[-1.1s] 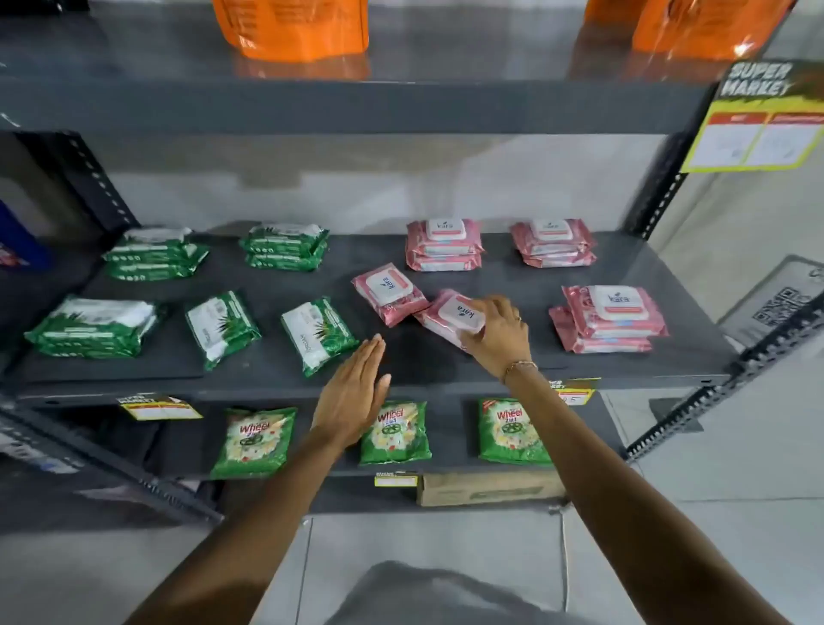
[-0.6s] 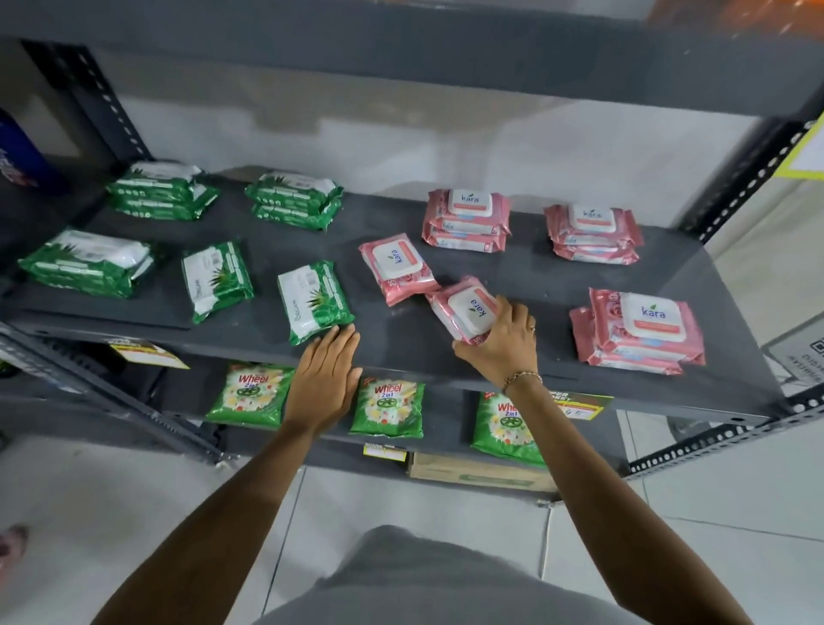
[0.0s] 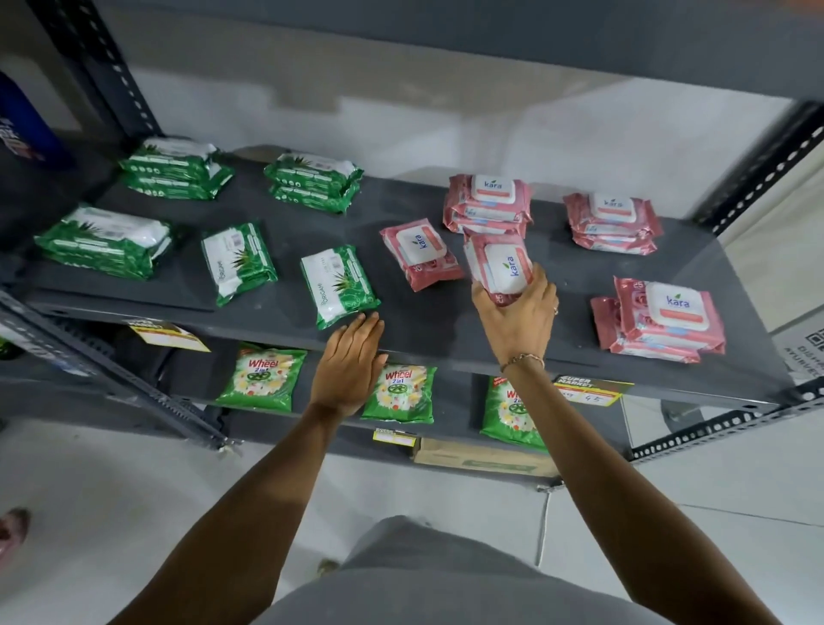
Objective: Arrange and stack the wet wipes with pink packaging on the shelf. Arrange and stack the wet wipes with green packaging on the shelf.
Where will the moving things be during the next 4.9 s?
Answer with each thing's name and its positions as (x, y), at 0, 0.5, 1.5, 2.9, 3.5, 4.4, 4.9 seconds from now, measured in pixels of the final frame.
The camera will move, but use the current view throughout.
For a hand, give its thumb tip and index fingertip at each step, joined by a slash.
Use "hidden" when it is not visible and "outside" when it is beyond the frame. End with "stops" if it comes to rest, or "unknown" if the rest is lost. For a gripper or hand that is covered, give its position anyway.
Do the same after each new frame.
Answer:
pink wet wipes pack: (500, 265) (432, 236) (480, 272) (493, 281) stops
pink wet wipes pack: (421, 253) (421, 253) (462, 311) (489, 317) (481, 316) stops
green wet wipes pack: (339, 285) (339, 285) (339, 285) (339, 285) (324, 272) (248, 242) (206, 239)
left hand: (381, 348)/(373, 332) (390, 356)/(386, 331) (462, 262)/(445, 256) (450, 260)/(442, 259) (155, 316)/(150, 295) (181, 319)/(185, 302) (180, 318)/(183, 299)
right hand: (477, 286)/(533, 269) (410, 261)/(464, 231) (472, 284)/(506, 301) (532, 269)/(532, 305) (305, 294)/(341, 269) (233, 262)/(274, 236) (196, 269)/(226, 237)

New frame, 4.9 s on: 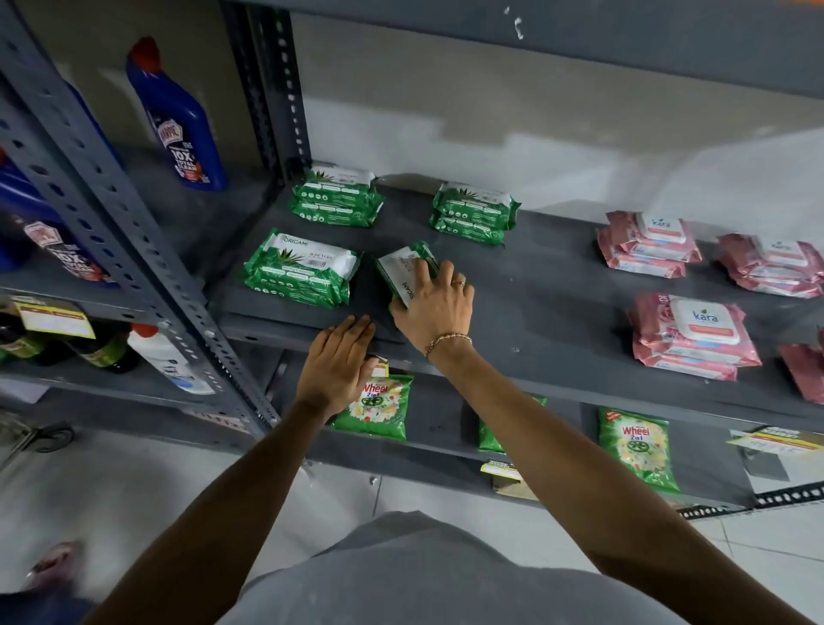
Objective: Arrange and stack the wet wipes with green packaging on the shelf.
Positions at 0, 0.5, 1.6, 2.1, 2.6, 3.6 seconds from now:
green wet wipes pack: (409, 271) (415, 276) (463, 286) (459, 290) (462, 292) (469, 294)
green wet wipes pack: (413, 295) (412, 299) (456, 319) (452, 323) (456, 326) (476, 327)
left hand: (372, 349)/(363, 328) (408, 288)/(410, 294) (434, 274)/(430, 281) (437, 277)/(422, 285) (438, 278)/(419, 286) (480, 284)/(468, 255)
right hand: (397, 301)/(422, 269) (428, 270)/(447, 260) (481, 293)/(508, 321) (480, 285)/(486, 312) (480, 290)/(498, 313) (674, 301)/(668, 306)

